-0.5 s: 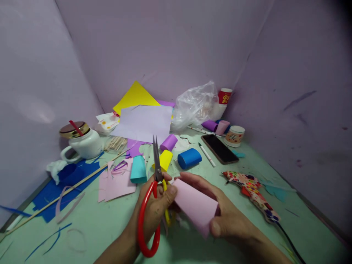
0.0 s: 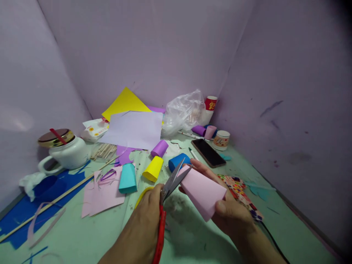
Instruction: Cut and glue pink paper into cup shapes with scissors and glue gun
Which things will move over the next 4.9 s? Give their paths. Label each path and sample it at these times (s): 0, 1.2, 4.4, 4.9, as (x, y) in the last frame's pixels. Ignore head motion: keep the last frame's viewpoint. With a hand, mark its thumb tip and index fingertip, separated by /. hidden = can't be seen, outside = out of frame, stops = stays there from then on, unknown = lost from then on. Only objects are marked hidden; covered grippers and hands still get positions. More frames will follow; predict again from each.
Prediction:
pink paper cup: (203, 191) (198, 195) (194, 201) (197, 195)
left hand: (163, 215)/(166, 185) (158, 212)/(164, 190) (156, 210)/(162, 193) (156, 212)/(160, 185)
right hand: (217, 207)/(192, 163) (202, 221)/(190, 165) (215, 225)/(185, 169) (202, 231)/(187, 162)

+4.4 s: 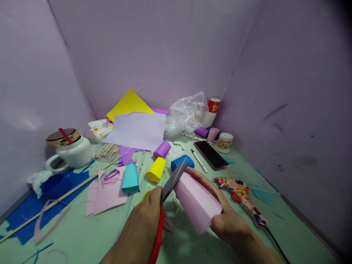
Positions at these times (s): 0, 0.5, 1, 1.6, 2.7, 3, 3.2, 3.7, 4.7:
red and yellow scissors: (163, 197) (161, 196) (161, 196) (151, 191) (161, 197) (161, 197) (162, 197) (145, 185) (150, 189)
pink paper cup: (198, 202) (201, 196) (199, 200) (204, 183) (196, 195) (196, 196) (196, 195) (194, 197) (190, 204)
left hand: (159, 210)/(165, 194) (159, 213)/(163, 186) (153, 210)/(165, 193) (155, 191)/(158, 186) (154, 205)/(160, 188) (155, 206)/(162, 190) (155, 209)/(161, 191) (162, 185)/(155, 186) (166, 191)/(160, 189)
right hand: (219, 226)/(188, 170) (206, 232)/(191, 164) (202, 236)/(189, 166) (225, 168)/(191, 169) (217, 200)/(184, 170) (218, 202)/(186, 168) (216, 201)/(187, 170) (206, 219)/(181, 172) (194, 244)/(181, 172)

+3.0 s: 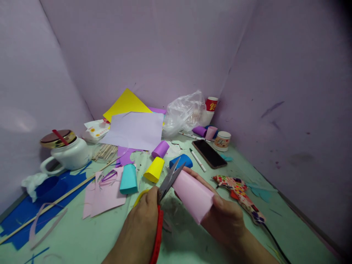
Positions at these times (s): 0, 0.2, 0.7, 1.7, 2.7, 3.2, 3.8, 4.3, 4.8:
red and yellow scissors: (159, 197) (160, 197) (142, 187) (147, 190) (160, 197) (160, 198) (161, 198) (91, 193) (90, 216)
pink paper cup: (194, 196) (194, 195) (192, 197) (188, 204) (201, 192) (198, 195) (199, 193) (198, 185) (196, 189)
left hand: (154, 207)/(160, 190) (153, 210)/(160, 191) (159, 185)/(153, 187) (163, 191)/(158, 189) (166, 221)/(166, 189) (166, 216)/(169, 189) (166, 211)/(167, 199) (94, 192)/(90, 191) (119, 207)/(109, 180)
right hand: (216, 201)/(184, 167) (214, 200)/(185, 170) (204, 219)/(179, 172) (192, 244)/(179, 172) (206, 226)/(190, 163) (201, 229)/(188, 165) (202, 226)/(189, 164) (217, 176)/(188, 169) (207, 168)/(183, 181)

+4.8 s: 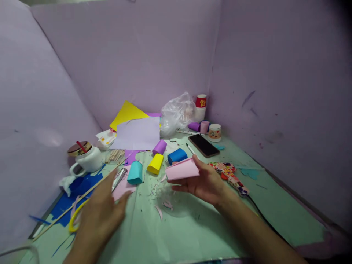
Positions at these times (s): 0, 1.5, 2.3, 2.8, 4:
red and yellow scissors: (110, 193) (93, 217) stops
pink paper cup: (183, 171) (176, 187) (140, 162) (131, 159) (106, 157)
left hand: (129, 190)/(120, 173) (176, 194)/(175, 177) (149, 173)/(143, 169) (142, 170)/(136, 166) (121, 170)/(113, 167)
right hand: (189, 154)/(173, 166) (169, 196)/(164, 165) (195, 157)/(195, 147) (183, 204)/(189, 178) (188, 199)/(186, 189)

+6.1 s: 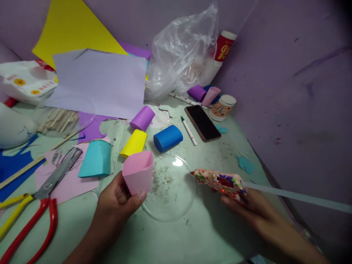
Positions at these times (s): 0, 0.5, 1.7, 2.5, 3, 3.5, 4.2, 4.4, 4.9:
pink paper cup: (138, 173) (140, 173) (141, 172) (141, 172) (141, 172) (141, 172) (181, 215) (197, 210) (201, 189)
clear round dish: (167, 187) (167, 187) (167, 187) (167, 187) (167, 187) (167, 187) (167, 187) (167, 187) (158, 195)
colorful patterned glue gun: (222, 184) (217, 178) hidden (212, 178) (215, 176) (225, 169) (219, 165) stops
left hand: (151, 186)/(139, 168) (150, 187)/(140, 169) (149, 186)/(141, 169) (149, 186)/(141, 169) (149, 186)/(141, 169) (149, 185)/(140, 168) (173, 223)/(169, 199) (162, 221)/(153, 188) (138, 194)/(131, 181)

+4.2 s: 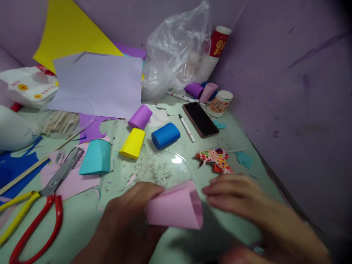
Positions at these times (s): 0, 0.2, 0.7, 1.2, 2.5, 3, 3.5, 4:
pink paper cup: (176, 207) (190, 201) (195, 182) (191, 178) (185, 177) (184, 176) (181, 177) (175, 171)
clear round dish: (164, 176) (164, 176) (156, 190) (146, 195) stops
left hand: (168, 215)/(165, 193) (158, 212)/(150, 183) (136, 189)/(130, 178) (148, 236)/(165, 221) (152, 236)/(160, 223) stops
right hand: (216, 236)/(208, 196) (207, 210)/(200, 204) (206, 187)/(196, 173) (202, 180)/(197, 169) (195, 181)/(191, 169) (193, 181)/(191, 172) (190, 179)/(189, 171) (201, 180)/(201, 158)

